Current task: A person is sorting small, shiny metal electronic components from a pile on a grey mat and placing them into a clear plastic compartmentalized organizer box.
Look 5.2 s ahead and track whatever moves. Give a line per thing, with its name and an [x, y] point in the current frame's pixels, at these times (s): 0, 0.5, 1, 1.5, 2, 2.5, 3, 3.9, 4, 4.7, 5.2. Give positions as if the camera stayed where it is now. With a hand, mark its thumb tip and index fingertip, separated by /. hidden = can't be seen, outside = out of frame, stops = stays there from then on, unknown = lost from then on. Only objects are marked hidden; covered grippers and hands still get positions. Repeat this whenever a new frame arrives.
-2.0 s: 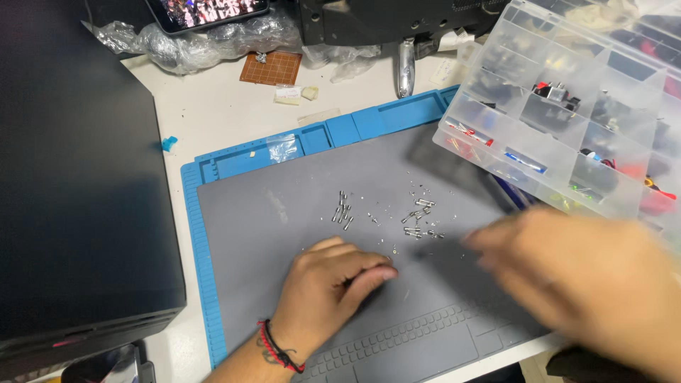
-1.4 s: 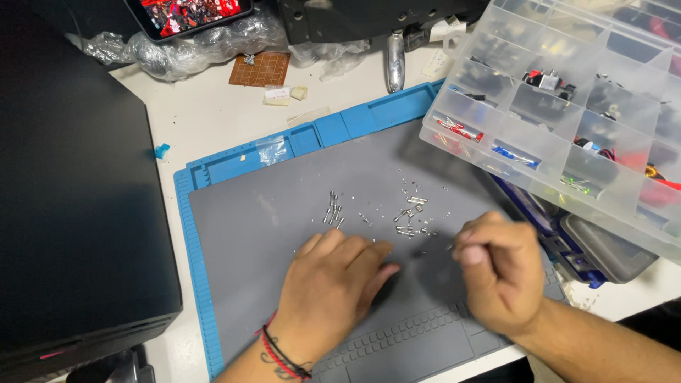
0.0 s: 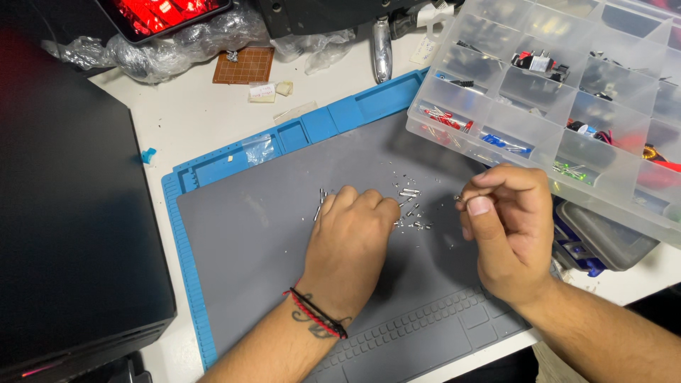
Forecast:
small silver fuse: [458, 198] [452, 198] [444, 197] [535, 216] [611, 1] hidden hidden hidden hidden hidden hidden
small silver fuse: hidden hidden hidden hidden hidden hidden [405, 201] [410, 196] [412, 195] [679, 29] hidden
left hand: [369, 228]/[381, 241] [374, 233]/[382, 241] [375, 223]/[384, 233] [377, 209]/[400, 198] [395, 207]/[397, 196] [400, 208]/[393, 187] [402, 211]/[393, 207] [399, 205]/[405, 205] [399, 203]/[404, 204] [386, 207]/[391, 211] [388, 206]/[390, 210]
right hand: [480, 206]/[486, 191] [474, 208]/[480, 190] [464, 206]/[468, 190] [554, 232]/[600, 200] outside [516, 196]/[507, 175] [418, 211]/[404, 198] [414, 202]/[409, 195] [420, 198]/[415, 191] outside/[674, 47] outside

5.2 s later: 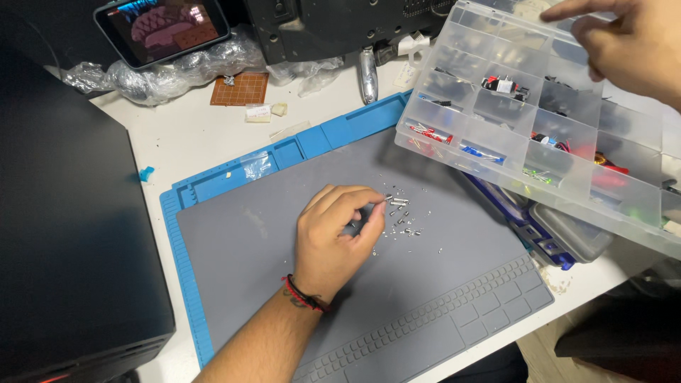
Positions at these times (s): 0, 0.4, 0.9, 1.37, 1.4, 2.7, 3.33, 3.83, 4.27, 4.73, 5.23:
right hand: [582, 26]/[546, 23] [455, 234]/[444, 215] [405, 211]/[407, 203] [406, 216]/[407, 210] [407, 216]/[407, 210] [402, 215]/[411, 212] [398, 209]/[399, 205] [414, 210]/[409, 203] [593, 42]/[592, 37] [556, 23]/[580, 26] unknown

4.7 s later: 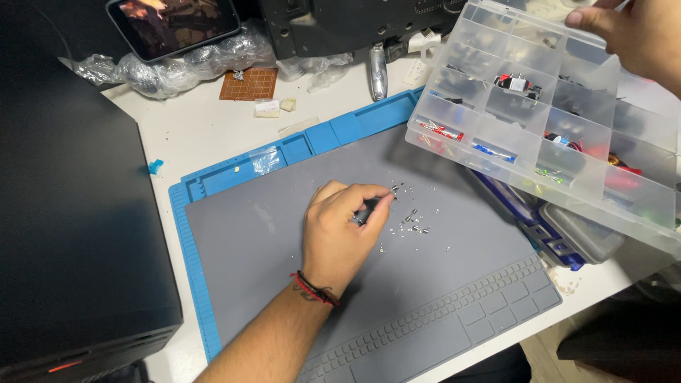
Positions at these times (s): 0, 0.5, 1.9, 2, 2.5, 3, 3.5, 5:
small bunch of silver fuses: [396, 189] [393, 189] [389, 186] [389, 186] [392, 189] [408, 201] [431, 221] [413, 206]
few silver fuses: [411, 215] [411, 215] [420, 229] [419, 229] [435, 254] [462, 246] [438, 229] hidden
left hand: [386, 204]/[386, 204] [384, 203]/[384, 204] [383, 197]/[383, 195] [383, 198]/[383, 196] [385, 199]/[384, 198] [402, 211]/[402, 211] [424, 233]/[426, 231] [402, 218]/[406, 217]

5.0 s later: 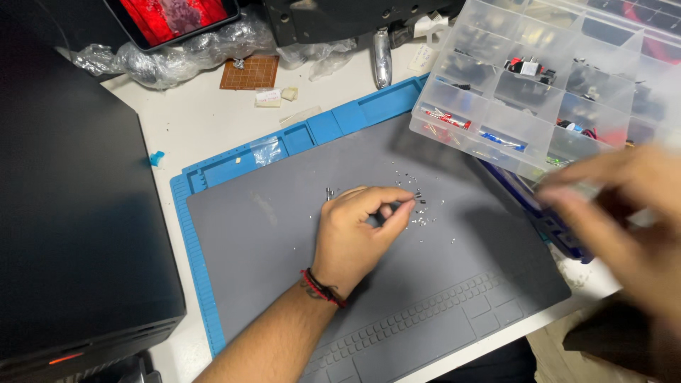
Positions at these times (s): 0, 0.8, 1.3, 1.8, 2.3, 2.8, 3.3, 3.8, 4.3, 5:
small bunch of silver fuses: [418, 197] [414, 191] [403, 185] [403, 182] [400, 179] [391, 175] [394, 175] [397, 180] [400, 189] [563, 128]
left hand: [407, 209]/[411, 208] [402, 204]/[405, 203] [396, 196]/[393, 187] [392, 192]/[391, 170] [393, 193]/[388, 176] [386, 193]/[379, 194] [387, 195]/[381, 196] [388, 195]/[382, 193] [393, 199]/[385, 189] [311, 185]/[300, 167]
right hand: [549, 190]/[545, 180] [582, 83]/[581, 60] [403, 209]/[404, 190] [411, 192]/[409, 184] [416, 196]/[420, 171] [631, 99]/[638, 82] [598, 8]/[602, 9] [540, 87]/[544, 69] [405, 200]/[399, 193] [573, 129]/[570, 125]

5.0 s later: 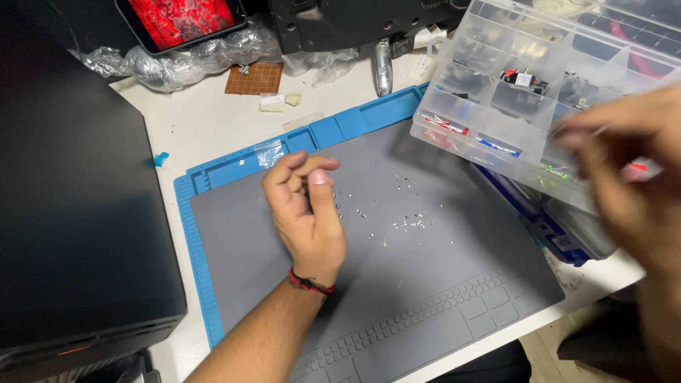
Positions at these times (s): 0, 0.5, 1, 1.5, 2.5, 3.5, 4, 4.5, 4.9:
small bunch of silver fuses: [558, 132] [566, 19] [552, 36] hidden hidden hidden hidden hidden hidden
right hand: [567, 133]/[564, 129] [574, 21]/[573, 28] [557, 30]/[557, 29] [570, 23]/[562, 19] [537, 56]/[531, 65] [545, 70]/[542, 82] [554, 76]/[546, 68] [545, 80]/[531, 88] [566, 61]/[536, 70]

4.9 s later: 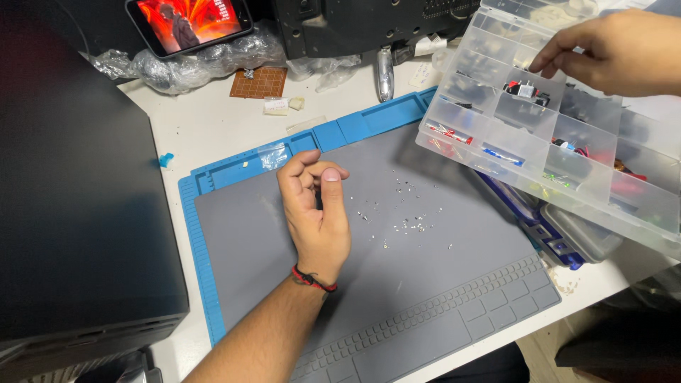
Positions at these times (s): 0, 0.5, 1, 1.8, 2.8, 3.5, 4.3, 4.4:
left hand: [328, 180]/[318, 163] [329, 180]/[319, 163] [326, 181]/[316, 165] [329, 181]/[319, 164] [328, 199]/[307, 186] [315, 226]/[321, 228] [311, 218]/[318, 222] [312, 218]/[318, 222]
right hand: [568, 68]/[538, 76] [530, 73]/[539, 85] [540, 94]/[518, 80] [552, 12]/[547, 10] [542, 191]/[550, 175] [358, 208]/[341, 203] [343, 213]/[345, 209] [344, 212]/[346, 209]

